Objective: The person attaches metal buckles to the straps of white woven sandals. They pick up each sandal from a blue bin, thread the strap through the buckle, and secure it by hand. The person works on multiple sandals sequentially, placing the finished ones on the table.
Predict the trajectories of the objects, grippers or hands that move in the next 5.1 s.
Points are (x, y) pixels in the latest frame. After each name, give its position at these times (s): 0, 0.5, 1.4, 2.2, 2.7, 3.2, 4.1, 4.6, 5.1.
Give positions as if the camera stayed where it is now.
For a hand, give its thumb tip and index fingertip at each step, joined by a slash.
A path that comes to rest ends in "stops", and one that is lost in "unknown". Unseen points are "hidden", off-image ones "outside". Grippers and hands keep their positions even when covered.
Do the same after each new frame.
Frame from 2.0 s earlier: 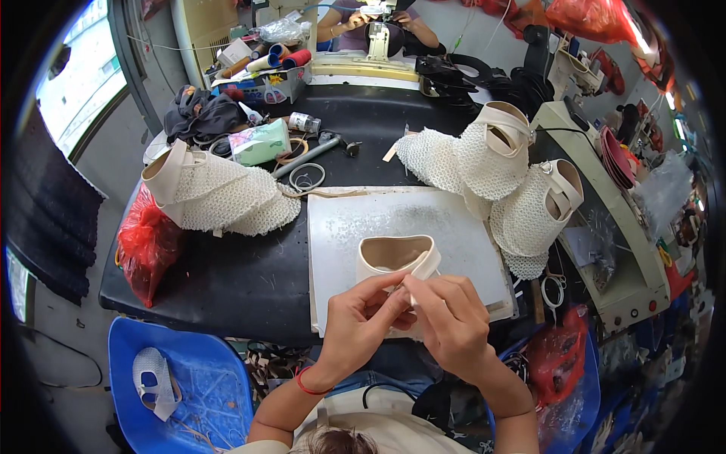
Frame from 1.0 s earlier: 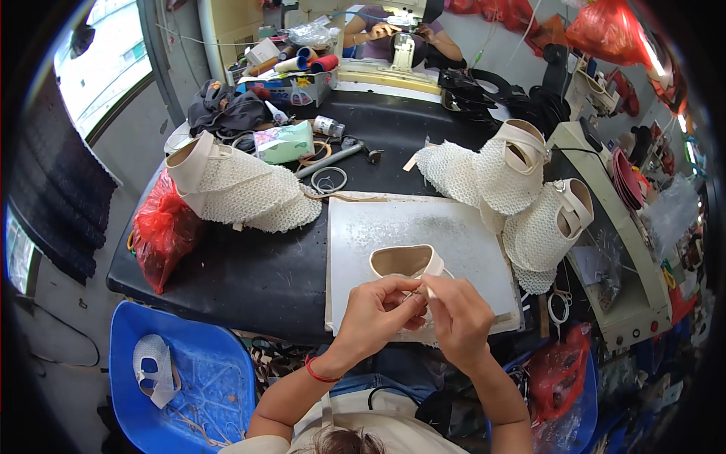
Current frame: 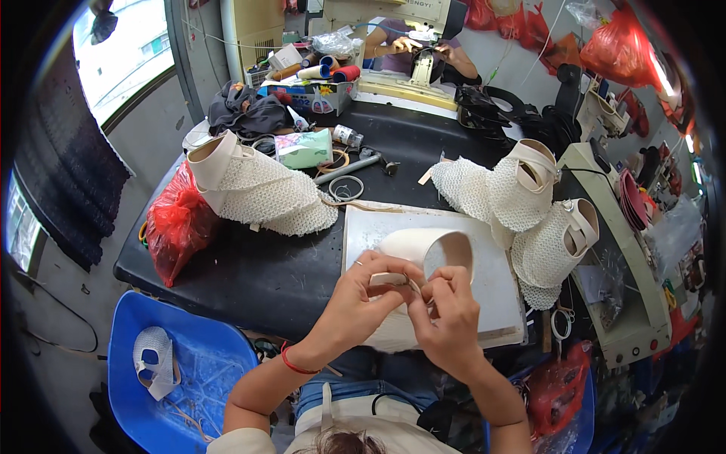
white woven sandal upper with buckle strap: (417, 267) (431, 260) (430, 258) (403, 251) (376, 267) (395, 260) (232, 171) stops
left hand: (406, 293)/(415, 264) (433, 299)/(449, 271) (446, 287)/(470, 267) (440, 288)/(456, 271) (434, 302)/(442, 288) (428, 271)/(421, 239) (179, 366)/(175, 362) (173, 374)/(160, 364) (134, 361)/(133, 351)
right hand: (416, 297)/(421, 296) (450, 293)/(455, 271) (471, 284)/(467, 264) (454, 287)/(462, 267) (451, 284)/(440, 286) (447, 301)/(463, 284) unknown

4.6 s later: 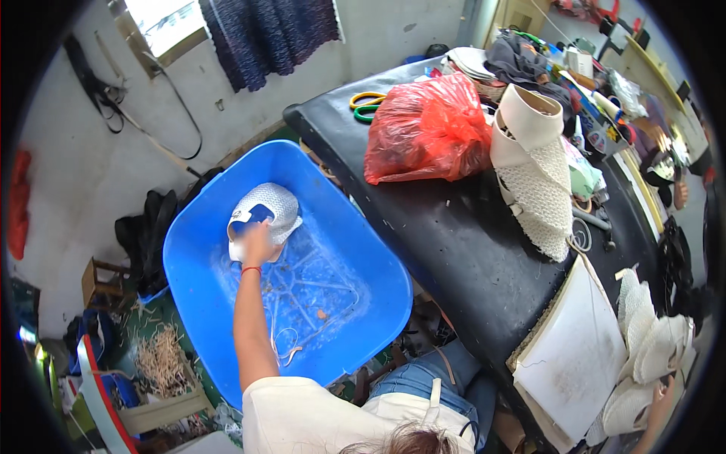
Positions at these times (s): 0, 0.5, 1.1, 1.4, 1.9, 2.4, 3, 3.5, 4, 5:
white woven sandal upper with buckle strap: (264, 219) (301, 237) (646, 306) (639, 330) (580, 372) (582, 370) (582, 397) (590, 389) (594, 392) (599, 397)
white woven sandal upper with buckle strap: hidden (304, 224) (647, 262) (619, 287) stops
left hand: (269, 243)/(262, 224) (273, 245)/(275, 227) (623, 315)/(622, 290) (614, 368)/(627, 295) (599, 326)/(605, 319) (561, 380)/(573, 360) (569, 365)/(575, 336) (587, 355)/(584, 337) (596, 352)/(589, 343) (586, 363)/(589, 366)
right hand: (660, 390)/(672, 377) (606, 383)/(620, 366) (614, 342)/(626, 338) (593, 382)/(606, 381) (545, 399)/(577, 379) (559, 407)/(569, 390) (599, 394)/(617, 384) (605, 396)/(619, 385) (608, 398)/(617, 392) (594, 389)/(594, 384)

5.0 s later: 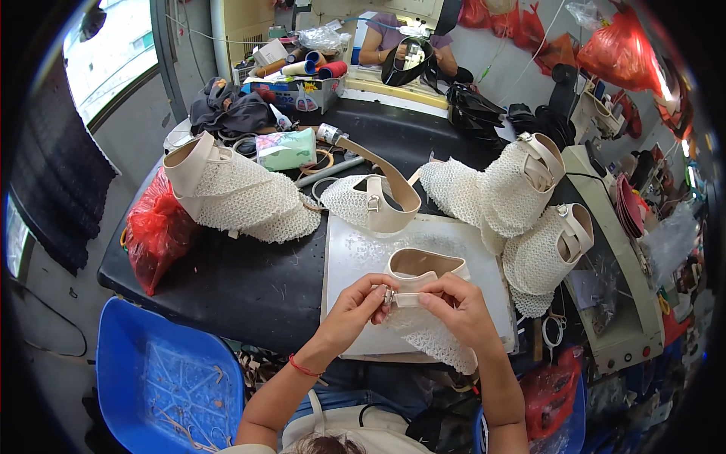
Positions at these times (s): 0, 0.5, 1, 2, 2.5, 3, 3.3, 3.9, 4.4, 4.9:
white woven sandal upper with buckle strap: (429, 304) (425, 300) (416, 289) (412, 301) (406, 297) (397, 257) (393, 261) (391, 265) (377, 270) (350, 265)
left hand: (383, 290)/(396, 287) (387, 299)/(405, 281) (410, 305)/(415, 287) (406, 311)/(411, 299) (390, 319)/(400, 299) (389, 293)/(385, 262) (403, 304)/(400, 276) (407, 301)/(411, 285) (408, 301)/(408, 288) (385, 321)/(385, 317)
right hand: (422, 299)/(420, 294) (414, 299)/(413, 288) (419, 309)/(422, 289) (433, 303)/(431, 294) (417, 302)/(416, 291) (408, 291)/(411, 289) (409, 298)/(414, 274) (431, 295)/(429, 284) (432, 289)/(425, 277) (399, 310)/(405, 309)

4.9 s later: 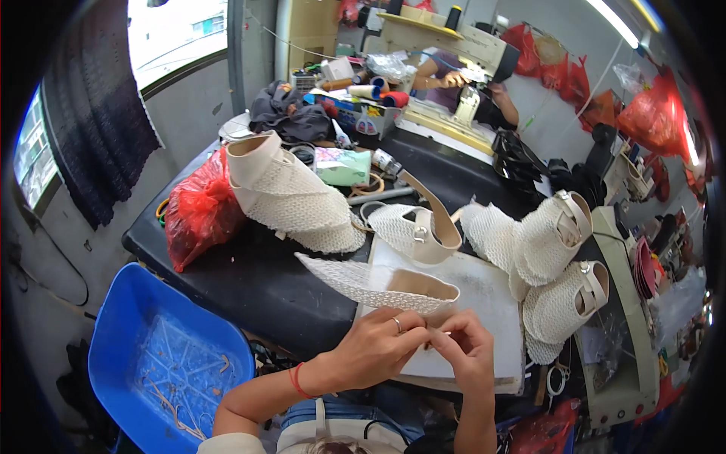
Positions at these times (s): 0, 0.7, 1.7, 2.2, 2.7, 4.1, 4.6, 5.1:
white woven sandal upper with buckle strap: (391, 287) (291, 263) (267, 154) stops
white woven sandal upper with buckle strap: (415, 232) (415, 232) (432, 305) (420, 325) (452, 283) (438, 288) (442, 284) (454, 309)
left hand: (421, 341)/(423, 337) (314, 314)/(303, 271) (412, 321)/(407, 294) (403, 326)/(392, 310) (411, 321)/(417, 302) (409, 319)/(419, 321) (398, 310)/(404, 306) (418, 335)/(418, 334)
right hand: (435, 333)/(440, 333) (333, 365)/(326, 352) (398, 354)/(408, 335) (433, 281)/(435, 266) (427, 332)/(425, 313) (427, 327)/(419, 318) (417, 334)/(424, 314) (418, 361)/(430, 334)

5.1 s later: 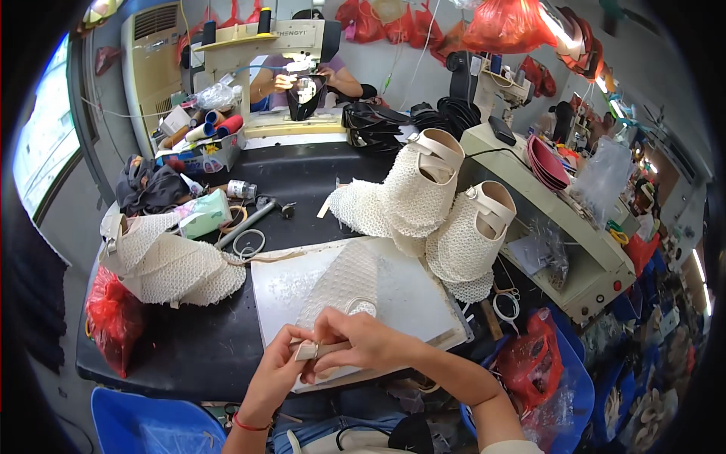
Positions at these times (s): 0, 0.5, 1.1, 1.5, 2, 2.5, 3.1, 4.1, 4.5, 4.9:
white woven sandal upper with buckle strap: (340, 301) (296, 297) (300, 298) (279, 304) (329, 299) (322, 304) (317, 306) (285, 287) (197, 305) (143, 237)
left hand: (310, 344)/(313, 341) (320, 328)/(322, 309) (323, 330)/(327, 318) (322, 338)/(312, 312) (305, 340)/(296, 318) (315, 335)/(311, 316) (317, 339)/(311, 329) (274, 325)/(245, 303) (202, 326)/(150, 294) (119, 219)/(105, 217)
right hand: (323, 367)/(321, 337) (333, 336)/(322, 315) (344, 301)/(342, 302) (330, 346)/(314, 328) (312, 349)/(310, 335) (332, 334)/(326, 329) (326, 322)/(329, 321) (335, 310)/(331, 296) (220, 304)/(208, 285) (165, 212)/(167, 211)

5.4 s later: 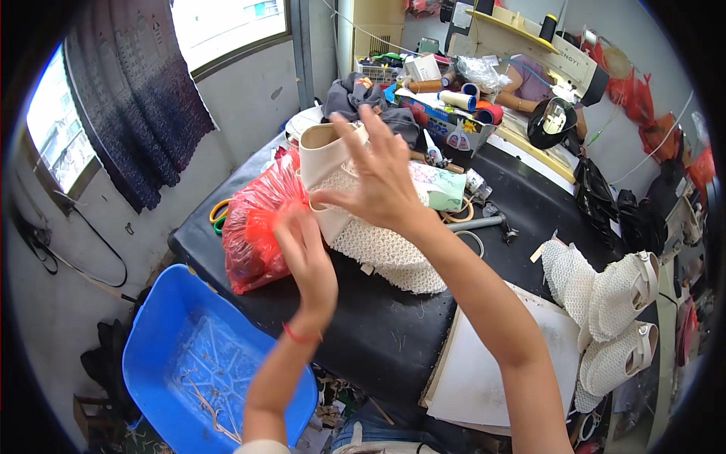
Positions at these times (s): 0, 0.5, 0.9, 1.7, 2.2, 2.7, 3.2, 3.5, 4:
white woven sandal upper with buckle strap: (338, 161) (417, 162) hidden hidden hidden hidden hidden hidden hidden
stack of white woven sandal uppers: (377, 227) (417, 216) (534, 297) (542, 348) (551, 368) (547, 370) (533, 375) (526, 365) (533, 336)
coiled white tying strip: (589, 427) (589, 427) (589, 427) (589, 427) (589, 427) (589, 427) (589, 427) (582, 426) (593, 445)
left hand: (308, 215)/(304, 204) (370, 233)/(389, 224) (501, 369)/(510, 305) (559, 401)/(580, 362) (535, 403)/(552, 371) (516, 413)/(517, 403) (494, 382)/(501, 363) (495, 372)/(500, 355) (477, 375)/(466, 325)
right hand: (319, 190)/(345, 119) (416, 183)/(437, 160) (623, 341)/(609, 310) (559, 407)/(543, 378) outside (556, 381)/(576, 365) (562, 390)/(566, 387) (574, 450)/(579, 448) outside

